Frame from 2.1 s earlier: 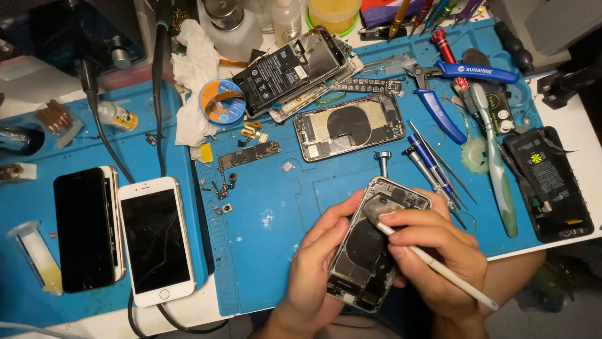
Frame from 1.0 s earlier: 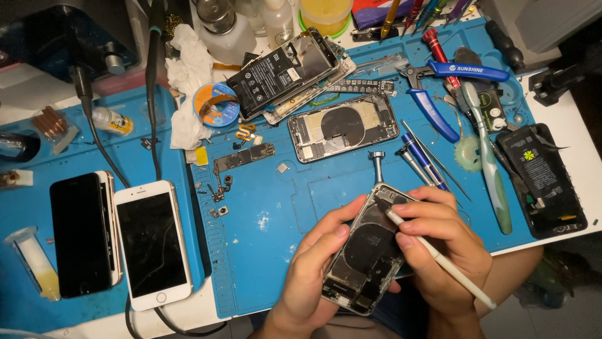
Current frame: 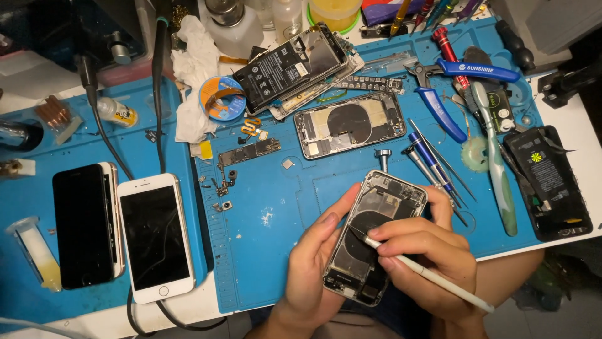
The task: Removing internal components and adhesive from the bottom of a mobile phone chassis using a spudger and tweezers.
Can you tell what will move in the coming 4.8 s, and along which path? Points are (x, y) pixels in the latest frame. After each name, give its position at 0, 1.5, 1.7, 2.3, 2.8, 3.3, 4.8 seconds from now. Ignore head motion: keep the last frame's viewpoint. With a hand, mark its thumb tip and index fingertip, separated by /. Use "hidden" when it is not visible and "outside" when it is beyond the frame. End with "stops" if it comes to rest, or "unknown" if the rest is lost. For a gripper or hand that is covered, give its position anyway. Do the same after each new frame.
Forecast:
white-handled pry tool: (423, 271) (425, 270) (424, 268) (428, 268) (426, 269) (454, 254) (383, 273)
left hand: (333, 217)/(360, 188) (334, 219)/(360, 189) (334, 219)/(360, 189) (334, 220)/(359, 189) (335, 220)/(363, 190) (340, 215)/(380, 189) (340, 213)/(374, 193)
right hand: (380, 255)/(381, 254) (383, 255)/(386, 252) (385, 254)/(385, 256) (387, 254)/(391, 253) (384, 259)/(387, 254) (492, 312)/(446, 251) (378, 231)/(382, 243)

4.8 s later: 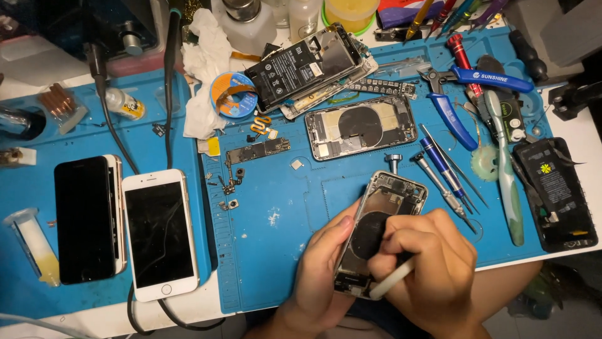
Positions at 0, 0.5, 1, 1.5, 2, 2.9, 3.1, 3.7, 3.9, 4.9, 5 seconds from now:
silver-edged open phone chassis: (378, 235) (364, 226) (349, 220) (353, 221) (354, 221) (361, 225) (362, 225) (370, 233) (374, 233) (370, 226) (370, 226)
white-handled pry tool: (393, 278) (462, 197) (427, 190) (427, 196) stops
metal tweezers: (455, 167) (455, 167) (455, 167) (447, 153) (540, 166) (413, 243) (414, 243) (458, 244) (458, 241) (438, 263) (429, 263)
left hand: (353, 216)/(387, 197) (334, 217)/(358, 181) (321, 225)/(334, 180) (326, 219)/(342, 182) (315, 212)/(349, 179) (322, 216)/(358, 183) (323, 216)/(358, 184) (339, 221)/(349, 188) (360, 236)/(377, 212) (325, 221)/(340, 227) (325, 220)/(340, 226)
right hand: (392, 236)/(396, 248) (471, 209)/(477, 174) (446, 203)/(445, 192) (449, 173)/(453, 154) (505, 184)/(523, 161) (397, 253)/(431, 246) (396, 249)/(433, 247) (459, 253)/(493, 241) (460, 249)/(493, 238) (428, 277)/(456, 265) (417, 279)/(449, 267)

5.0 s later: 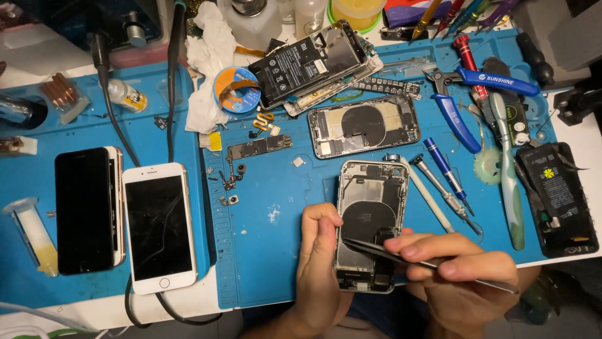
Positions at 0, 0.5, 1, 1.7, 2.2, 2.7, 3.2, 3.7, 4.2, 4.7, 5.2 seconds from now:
metal tweezers: (430, 266) (423, 267) (421, 264) (424, 268) (425, 263) (424, 260) (441, 258) (450, 264) (448, 284) (441, 267) (452, 267)
left hand: (324, 219)/(340, 226) (326, 217)/(340, 226) (328, 215)/(342, 224) (336, 219)/(350, 226) (336, 219)/(352, 227) (337, 219)/(351, 229) (345, 219)/(359, 223) (359, 228)/(369, 231) (352, 225)/(360, 229) (349, 226)/(358, 230) (341, 222)/(353, 229)
right hand: (416, 281)/(449, 271) (408, 278)/(442, 270) (406, 276)/(443, 269) (410, 275)/(444, 271) (410, 273)/(447, 268) (409, 271)/(445, 265) (438, 268)/(471, 259) (444, 279)/(484, 271) (442, 285)/(500, 311) (432, 278)/(465, 269) (443, 277)/(478, 269)

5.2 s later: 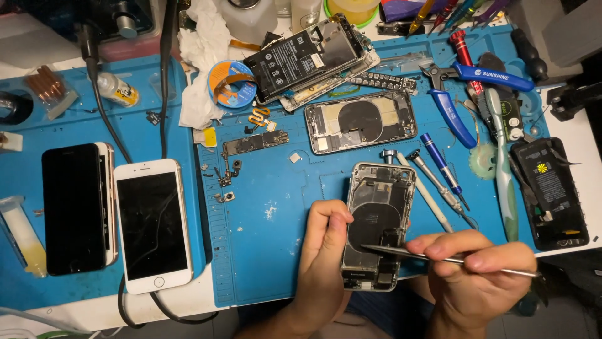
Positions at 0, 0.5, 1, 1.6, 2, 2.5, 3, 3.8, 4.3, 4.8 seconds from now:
silver-edged open phone chassis: (378, 227) (379, 232) (378, 231) (405, 211) (414, 207) (408, 210) (408, 211) (335, 214) stops
metal tweezers: (450, 260) (435, 255) (484, 286) (472, 207) (476, 204) (472, 208) (473, 211) (467, 203) (456, 171) (464, 182)
left hand: (339, 217)/(351, 224) (340, 217)/(354, 226) (340, 217)/(352, 224) (328, 261)/(341, 258) (204, 251)/(188, 267) (182, 173)/(192, 165) (215, 143)/(181, 203) (335, 230)/(344, 195) (335, 232)/(344, 195) (329, 227)/(342, 191)
right hand: (441, 271)/(475, 261) (423, 264)/(464, 263) (541, 335)/(530, 291) (426, 220)/(446, 189) (432, 219)/(448, 186) (428, 224)/(444, 195) (431, 226)/(444, 197) (458, 215)/(445, 191) (457, 181)/(459, 169) (416, 215)/(415, 205)

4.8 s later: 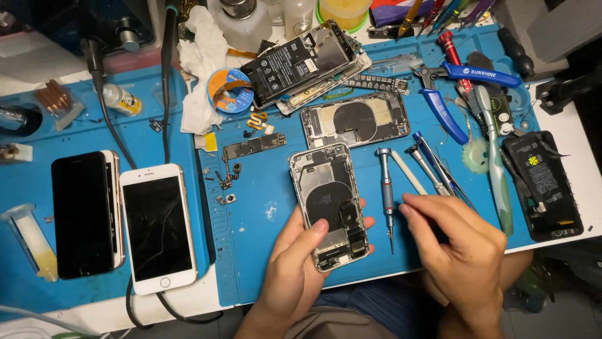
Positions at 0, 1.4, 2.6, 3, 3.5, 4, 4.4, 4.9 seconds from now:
silver-edged open phone chassis: (329, 207) (345, 221) (333, 230) (326, 239) (359, 247) (357, 238) stops
white-handled pry tool: (417, 185) (417, 185) (516, 225) (438, 256) (464, 225) (468, 262) (450, 268) (454, 271)
left hand: (324, 222)/(337, 189) (331, 245)/(364, 208) (324, 254)/(334, 192) (346, 286)/(316, 193) (304, 258)/(338, 226) (331, 238)/(340, 200) (332, 238)/(344, 205) (333, 241)/(341, 218)
right hand: (407, 208)/(406, 199) (371, 207)/(374, 201) (466, 232)/(481, 215) (402, 248)/(401, 232) (416, 208)/(429, 207) (445, 244)/(434, 235) (412, 242)/(427, 246) (415, 238)/(434, 246)

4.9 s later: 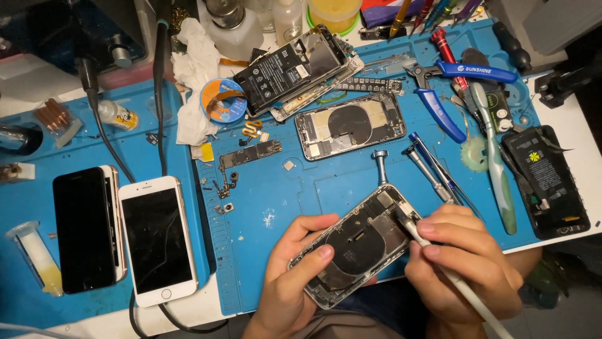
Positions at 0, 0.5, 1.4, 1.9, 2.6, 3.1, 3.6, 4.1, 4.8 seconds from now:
silver-edged open phone chassis: (355, 247) (353, 249) (357, 249) (368, 254) stops
white-handled pry tool: (451, 276) (447, 275) (435, 271) (441, 275) (447, 277) (445, 277) (443, 272) stops
left hand: (330, 247)/(338, 223) (329, 251)/(338, 228) (346, 265)/(341, 234) (365, 273)/(363, 218) (368, 277)/(367, 223) (367, 276)/(368, 222) (364, 275)/(361, 218) stops
right hand: (412, 243)/(431, 250) (406, 236)/(420, 242) (397, 226)/(408, 229) (393, 225)/(404, 228) (402, 237)/(412, 237) (404, 236)/(415, 239) (393, 229)/(401, 227) stops

